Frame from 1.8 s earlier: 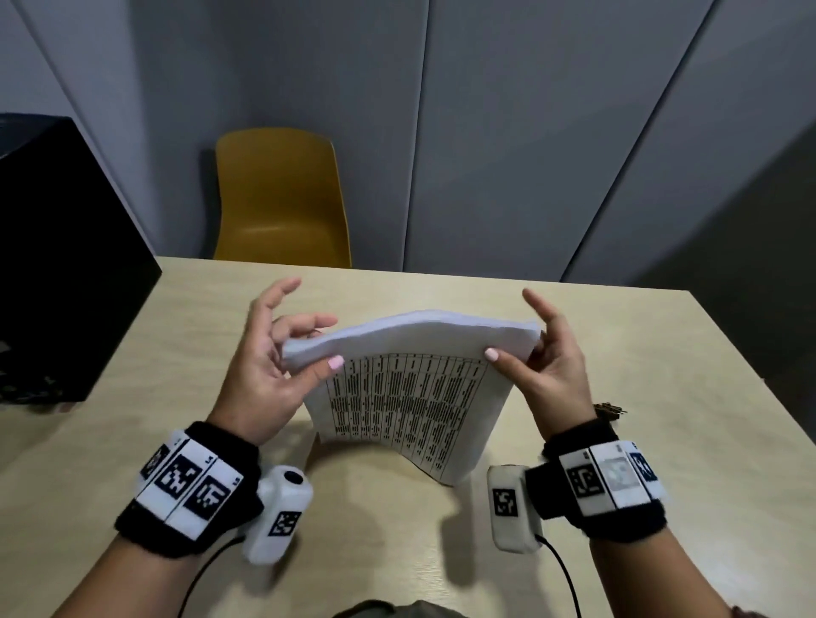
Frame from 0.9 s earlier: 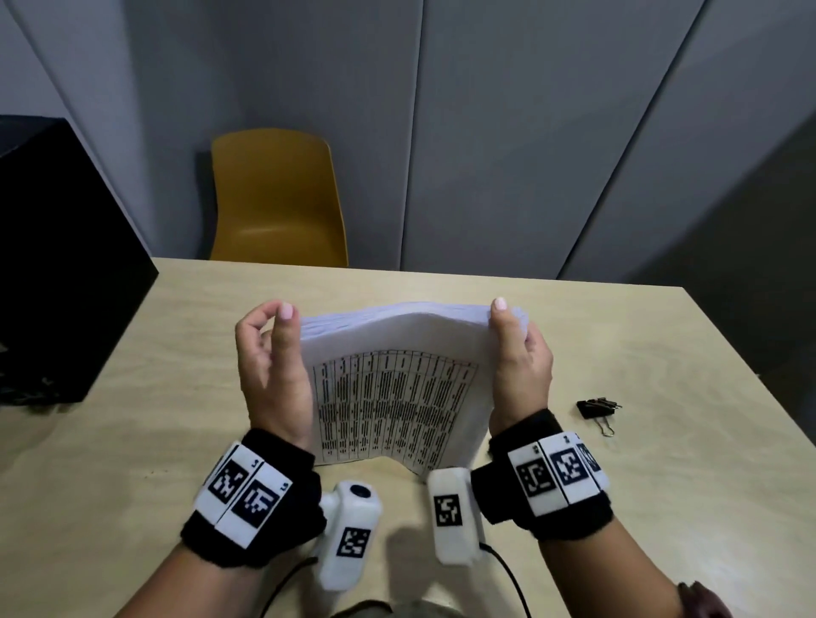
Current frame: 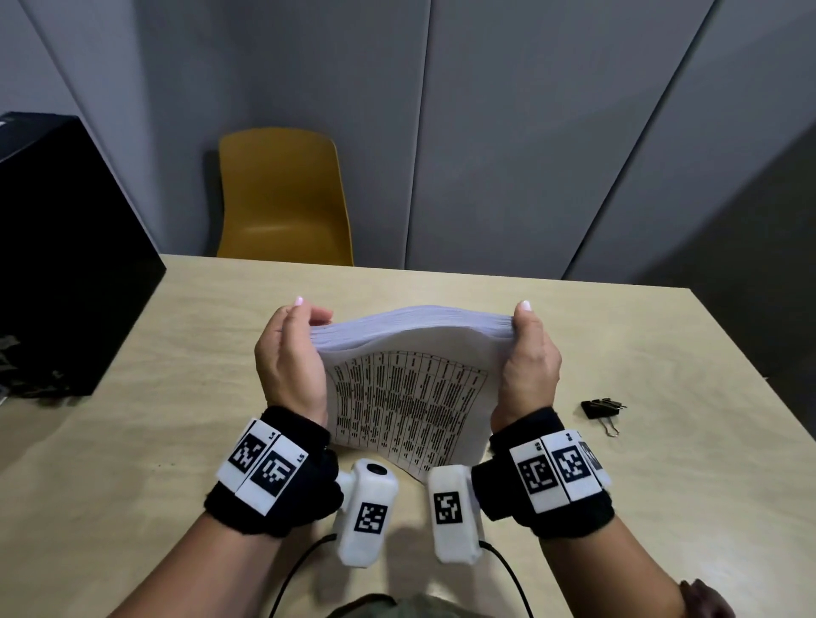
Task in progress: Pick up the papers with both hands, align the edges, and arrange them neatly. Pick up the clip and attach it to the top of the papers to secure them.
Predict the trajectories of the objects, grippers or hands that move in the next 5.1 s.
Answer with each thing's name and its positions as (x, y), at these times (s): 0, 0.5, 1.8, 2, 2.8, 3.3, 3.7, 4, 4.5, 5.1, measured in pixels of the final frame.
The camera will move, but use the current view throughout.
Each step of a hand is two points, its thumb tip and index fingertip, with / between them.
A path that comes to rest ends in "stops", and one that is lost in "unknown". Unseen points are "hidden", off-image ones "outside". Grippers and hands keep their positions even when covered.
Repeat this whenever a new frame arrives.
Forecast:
stack of printed papers: (411, 389) (414, 393) (397, 376) (398, 375) (397, 384) (407, 391) (415, 382) (410, 407) (411, 480) (413, 478)
black binder clip: (600, 409) (600, 409) (600, 409) (600, 409) (600, 409) (600, 409) (600, 409) (600, 409) (600, 409) (568, 399)
left hand: (297, 299)/(330, 317) (367, 365)/(368, 339) (318, 314)/(321, 276) (333, 337)/(313, 278) (351, 390)/(341, 335) (351, 369)/(356, 333) (362, 399)/(362, 401) (362, 397)/(359, 402) (378, 462)/(359, 451) (380, 461)/(369, 452)
right hand: (521, 303)/(513, 339) (472, 361)/(473, 346) (489, 321)/(497, 282) (483, 333)/(509, 276) (448, 384)/(453, 353) (455, 388)/(455, 375) (461, 403)/(458, 391) (454, 412)/(462, 395) (536, 414)/(537, 442) (574, 412)/(563, 418)

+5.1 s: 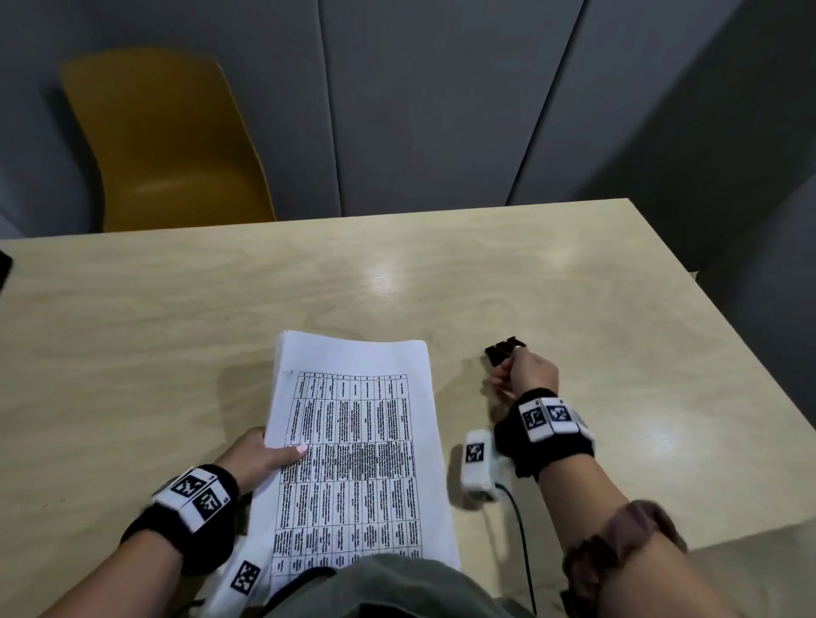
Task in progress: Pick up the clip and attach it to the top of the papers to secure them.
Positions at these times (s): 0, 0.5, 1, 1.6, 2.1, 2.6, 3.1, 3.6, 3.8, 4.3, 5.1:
stack of printed papers: (353, 456) (350, 456) (349, 457) (355, 463) (351, 465) (351, 467) (347, 461) (336, 468) stops
black binder clip: (504, 350) (366, 443) (375, 446) (360, 342) (309, 360) (323, 364) (322, 354) (314, 365) (318, 368) (307, 371) (282, 383)
left hand: (311, 449)/(302, 437) (308, 447)/(291, 437) (307, 449)/(296, 439) (308, 450)/(293, 463) (304, 453)/(289, 464) (304, 457)/(289, 471) (304, 424)/(300, 407) (290, 369)/(306, 358) (289, 375)/(287, 362) (283, 364)/(281, 342) (278, 370)/(288, 363)
right hand: (514, 357)/(502, 366) (377, 424)/(382, 419) (373, 438)/(386, 395) (376, 327)/(366, 314) (329, 349)/(315, 325) (331, 393)/(303, 351) (323, 379)/(305, 329) (317, 399)/(310, 339) (324, 407)/(323, 376) (313, 335)/(319, 364) (294, 411)/(286, 397)

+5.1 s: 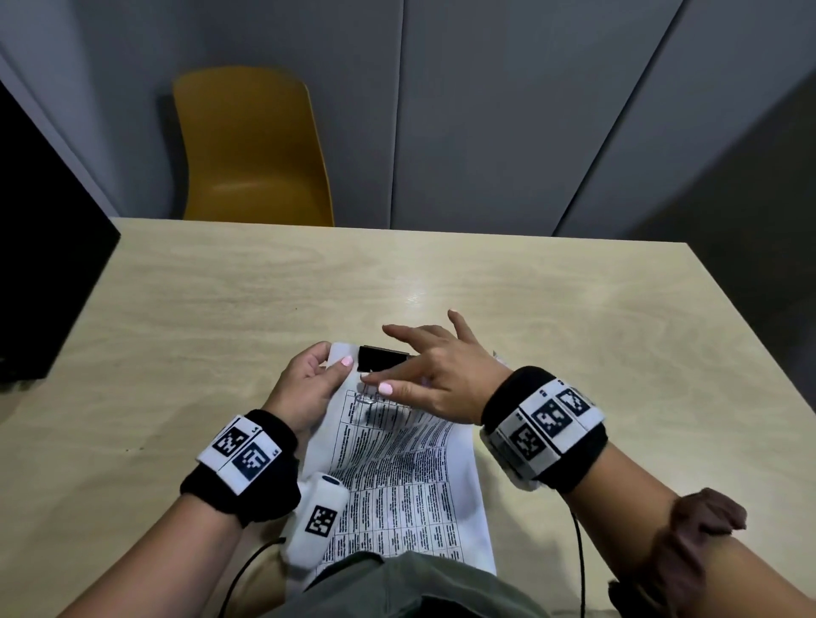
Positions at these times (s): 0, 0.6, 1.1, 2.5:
stack of printed papers: (395, 461) (396, 460) (375, 445) (373, 390)
black binder clip: (381, 361) (388, 358) (336, 330) (343, 305)
left hand: (351, 358)/(358, 353) (363, 367)/(369, 350) (334, 408)/(333, 406) (322, 399)/(293, 365)
right hand: (384, 388)/(363, 381) (387, 351)/(391, 356) (446, 355)/(479, 337) (434, 403)/(451, 369)

